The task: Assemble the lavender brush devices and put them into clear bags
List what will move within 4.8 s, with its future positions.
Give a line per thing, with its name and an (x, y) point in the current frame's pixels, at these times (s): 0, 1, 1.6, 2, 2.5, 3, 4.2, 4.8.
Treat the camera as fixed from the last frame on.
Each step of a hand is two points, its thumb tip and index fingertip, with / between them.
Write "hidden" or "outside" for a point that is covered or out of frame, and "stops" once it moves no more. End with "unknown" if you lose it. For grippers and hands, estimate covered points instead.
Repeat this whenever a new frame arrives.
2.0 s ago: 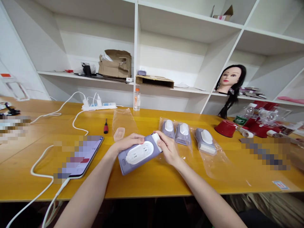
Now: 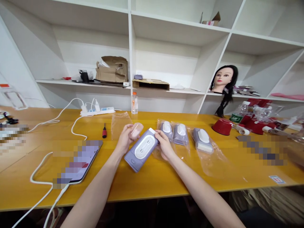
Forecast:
lavender brush device: (143, 150) (147, 149) (147, 148) (144, 148) (145, 147) (145, 148) (142, 149) (138, 143)
clear plastic cap: (136, 130) (134, 123) (148, 132) (145, 130) (146, 131) (146, 132) (146, 133) (135, 128)
left hand: (133, 128)/(134, 126) (128, 120)/(134, 119) (143, 132)/(146, 126) (137, 128)/(141, 124) (137, 131)/(142, 127) (139, 132)/(144, 128) (142, 134)/(144, 135) (134, 131)/(136, 133)
right hand: (155, 133)/(154, 133) (156, 140)/(148, 138) (154, 140)/(147, 140) (152, 141)/(145, 140) (152, 141)/(144, 139) (152, 141)/(144, 139) (148, 139)/(145, 139) (143, 158)/(144, 134)

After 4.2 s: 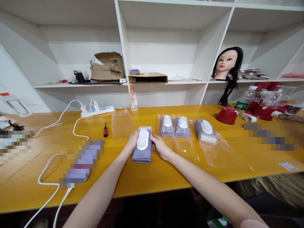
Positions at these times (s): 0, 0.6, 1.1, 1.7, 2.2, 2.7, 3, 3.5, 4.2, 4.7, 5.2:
lavender brush device: (143, 145) (138, 139) (138, 135) (139, 135) (138, 134) (138, 134) (137, 135) (139, 134) stops
clear plastic cap: (145, 129) (134, 124) (133, 121) (133, 120) (130, 118) (131, 118) (131, 118) stops
left hand: (142, 130)/(144, 131) (133, 128)/(136, 129) (129, 125)/(139, 126) (129, 125)/(130, 121) (126, 126)/(123, 119) (125, 126)/(123, 120) (125, 126)/(122, 118) (127, 126)/(125, 119) (128, 124)/(142, 124) stops
right hand: (149, 135)/(146, 135) (143, 154)/(144, 130) (145, 149)/(145, 128) (145, 149)/(143, 136) (141, 150)/(142, 146) (141, 153)/(141, 145) (141, 153)/(142, 146) (142, 152)/(144, 147) (142, 153)/(146, 154) stops

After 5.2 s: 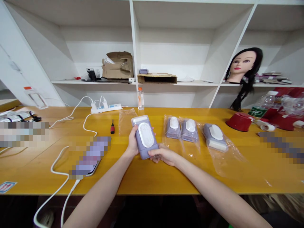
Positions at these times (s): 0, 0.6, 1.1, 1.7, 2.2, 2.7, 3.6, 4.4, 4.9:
clear plastic cap: (140, 119) (139, 120) (130, 121) (132, 119) (133, 121) (134, 121) (134, 121) (140, 118) (142, 116)
left hand: (137, 124)/(149, 125) (137, 125)/(149, 125) (131, 124)/(139, 122) (133, 123)/(141, 122) (136, 124)/(143, 122) (135, 124)/(143, 123) (136, 124)/(143, 122) (134, 124)/(149, 122) (133, 124)/(144, 123)
right hand: (148, 153)/(149, 154) (148, 152)/(149, 154) (146, 149)/(150, 136) (145, 150)/(151, 140) (146, 149)/(151, 141) (145, 149)/(151, 142) (146, 149)/(151, 142) (148, 153)/(149, 152) (146, 151)/(150, 150)

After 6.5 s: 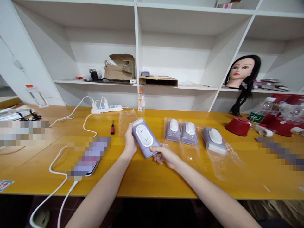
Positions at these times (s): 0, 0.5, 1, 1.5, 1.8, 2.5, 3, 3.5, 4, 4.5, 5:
lavender brush device: (145, 138) (149, 136) (147, 137) (141, 137) (144, 139) (151, 133) (153, 131) (152, 139) (152, 142) stops
clear plastic cap: (138, 122) (144, 122) (141, 121) (134, 120) (137, 123) (143, 118) (143, 116) (141, 128) (141, 131) (140, 132) hidden
clear plastic bag: (126, 121) (126, 121) (126, 121) (126, 121) (126, 121) (126, 121) (126, 121) (127, 122) (128, 122) (129, 122) (139, 119)
right hand: (150, 148)/(152, 151) (152, 143)/(152, 150) (152, 144)/(153, 148) (147, 146)/(149, 152) (149, 152)/(148, 149) (158, 143)/(157, 141) (162, 138)/(161, 139) (160, 141)/(159, 145) (159, 143)/(158, 148) stops

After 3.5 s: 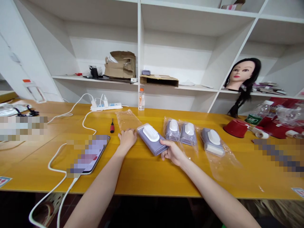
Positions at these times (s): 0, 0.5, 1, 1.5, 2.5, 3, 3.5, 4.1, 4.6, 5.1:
lavender brush device: (152, 139) (152, 141) (151, 142) (151, 143) (151, 142) (151, 143) (151, 139) (147, 135) (151, 129) (145, 130)
clear plastic bag: (129, 121) (129, 121) (130, 121) (140, 119) (140, 119) (139, 118) (137, 120) (141, 120) (152, 127) (149, 133)
left hand: (136, 132)/(136, 131) (134, 134)/(134, 131) (133, 130)/(134, 131) (139, 127)/(141, 127) (141, 127)/(143, 127) (146, 129)/(150, 127) (144, 127)/(144, 126) (142, 124)/(146, 125) (156, 135)/(155, 134) (152, 136)/(151, 134)
right hand: (160, 141)/(159, 145) (159, 143)/(158, 147) (159, 144)/(158, 148) (159, 144)/(157, 148) (157, 142)/(156, 148) (156, 143)/(155, 145) (157, 141)/(156, 136) (151, 149)/(156, 135) (155, 139)/(159, 137) (158, 140)/(154, 137)

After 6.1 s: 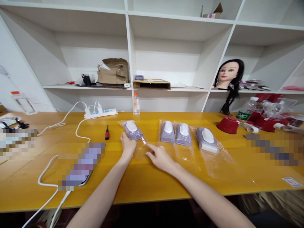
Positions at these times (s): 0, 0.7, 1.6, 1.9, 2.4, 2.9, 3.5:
clear plastic bag: hidden (135, 135) (136, 141) (137, 141) (137, 143) (134, 142) (138, 137)
right hand: (148, 153)/(145, 144) (146, 148)/(143, 145) (141, 143)/(140, 137) (145, 145)/(141, 138) (146, 140)/(145, 131) (144, 151)/(139, 154) (141, 144)/(141, 146)

